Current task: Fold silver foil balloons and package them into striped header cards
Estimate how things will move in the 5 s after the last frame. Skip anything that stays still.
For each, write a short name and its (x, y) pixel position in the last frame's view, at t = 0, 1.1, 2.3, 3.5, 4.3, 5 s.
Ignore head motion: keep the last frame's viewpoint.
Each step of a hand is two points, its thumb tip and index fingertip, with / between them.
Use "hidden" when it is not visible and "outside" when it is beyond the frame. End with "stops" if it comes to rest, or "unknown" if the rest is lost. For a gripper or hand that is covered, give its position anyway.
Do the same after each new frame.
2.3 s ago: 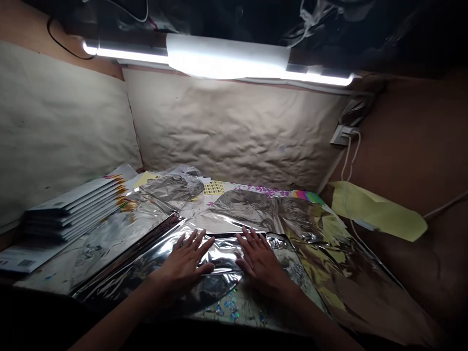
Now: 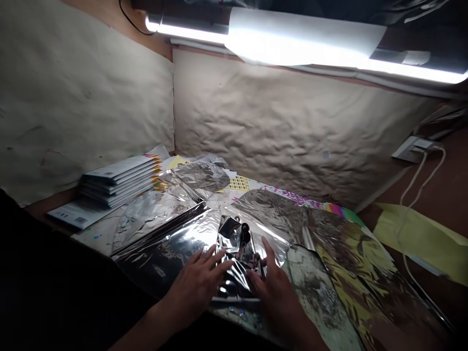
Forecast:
silver foil balloon: (235, 265) (247, 267) (236, 266) (242, 255) stops
striped header card: hidden hidden hidden (339, 207) (343, 169) (265, 199)
left hand: (221, 280)/(236, 265) (228, 266)/(231, 273) (244, 278)/(239, 236) (273, 255)/(272, 229) (270, 230)/(269, 213) (257, 205)/(254, 203)
right hand: (252, 272)/(264, 240) (265, 300)/(254, 266) (239, 262)/(239, 236) (344, 200)/(348, 202) (364, 163)/(365, 164) (295, 220)/(291, 217)

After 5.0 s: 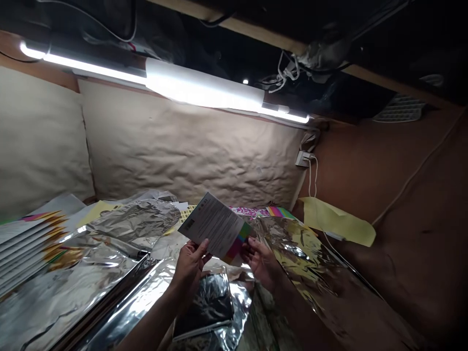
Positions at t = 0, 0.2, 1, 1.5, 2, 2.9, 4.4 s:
silver foil balloon: (205, 304) (205, 304) (205, 304) (246, 304) (295, 304) (282, 308) (273, 285)
striped header card: (217, 228) (225, 231) (192, 234) (220, 263) (222, 287) (223, 285) (215, 267)
left hand: (210, 238)/(207, 236) (220, 244)/(221, 244) (206, 244)/(204, 212) (219, 300)/(227, 234) (219, 328)/(237, 255) (235, 325)/(249, 265) (229, 293)/(243, 254)
right hand: (248, 240)/(245, 237) (246, 247)/(241, 240) (239, 251)/(233, 236) unknown

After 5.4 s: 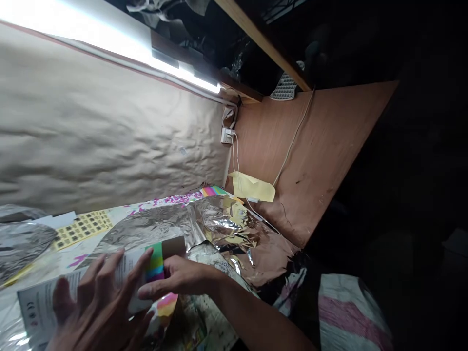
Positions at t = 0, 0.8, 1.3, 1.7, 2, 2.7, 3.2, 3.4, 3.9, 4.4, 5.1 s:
striped header card: (102, 288) (134, 331) (139, 340) outside outside outside outside outside outside outside outside
right hand: (137, 302)/(145, 299) (156, 282)/(151, 275) (154, 280)/(148, 271) (156, 284)/(161, 278) (158, 287)/(165, 279) (160, 304)/(151, 299) (152, 314)/(154, 316) (145, 320)/(153, 316) (143, 314)/(145, 307) (149, 313)/(146, 292) (146, 294)/(148, 290)

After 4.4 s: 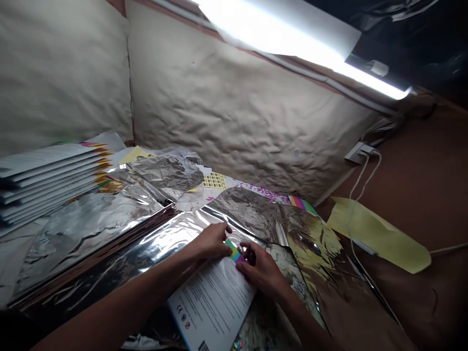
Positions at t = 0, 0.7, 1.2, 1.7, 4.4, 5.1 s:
striped header card: (214, 300) (221, 282) (229, 279) (238, 283) (35, 155) (35, 155)
silver foil balloon: (88, 232) (88, 232) (88, 232) (88, 232) (114, 210) (164, 211)
left hand: (231, 252)/(232, 234) (247, 248)/(245, 249) (250, 243)/(248, 243) (257, 252)/(257, 250) (150, 176)/(144, 173) (201, 197)/(204, 198)
right hand: (239, 263)/(239, 247) (251, 251)/(248, 248) (256, 246)/(250, 244) (266, 253)/(259, 251) (246, 248)/(241, 232) (231, 191)/(227, 202)

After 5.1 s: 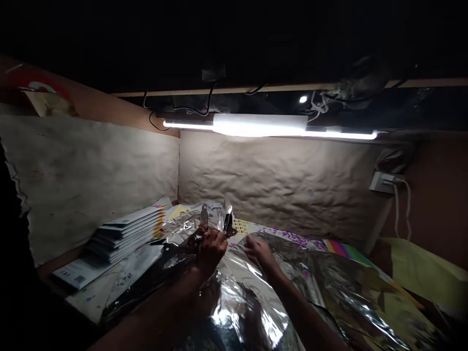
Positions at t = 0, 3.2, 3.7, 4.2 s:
silver foil balloon: (194, 255) (286, 317) (259, 311) (242, 313)
left hand: (222, 242)/(225, 244) outside/(316, 335) (278, 275)/(273, 265) (206, 276)/(210, 248)
right hand: (244, 235)/(243, 246) outside (274, 306)/(268, 281) unknown

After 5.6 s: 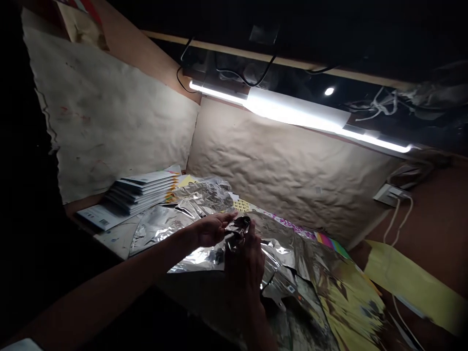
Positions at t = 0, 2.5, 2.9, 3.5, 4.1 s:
silver foil balloon: (219, 249) (259, 258) (259, 253) (244, 274) (239, 282)
left hand: (238, 211)/(237, 219) (255, 262)/(254, 244) (251, 252)/(249, 228) (221, 281)/(234, 291) (220, 289)/(226, 265)
right hand: (234, 241)/(254, 222) (281, 237)/(286, 237) (270, 227)/(276, 229) (276, 307)/(267, 301) (275, 325)/(277, 291)

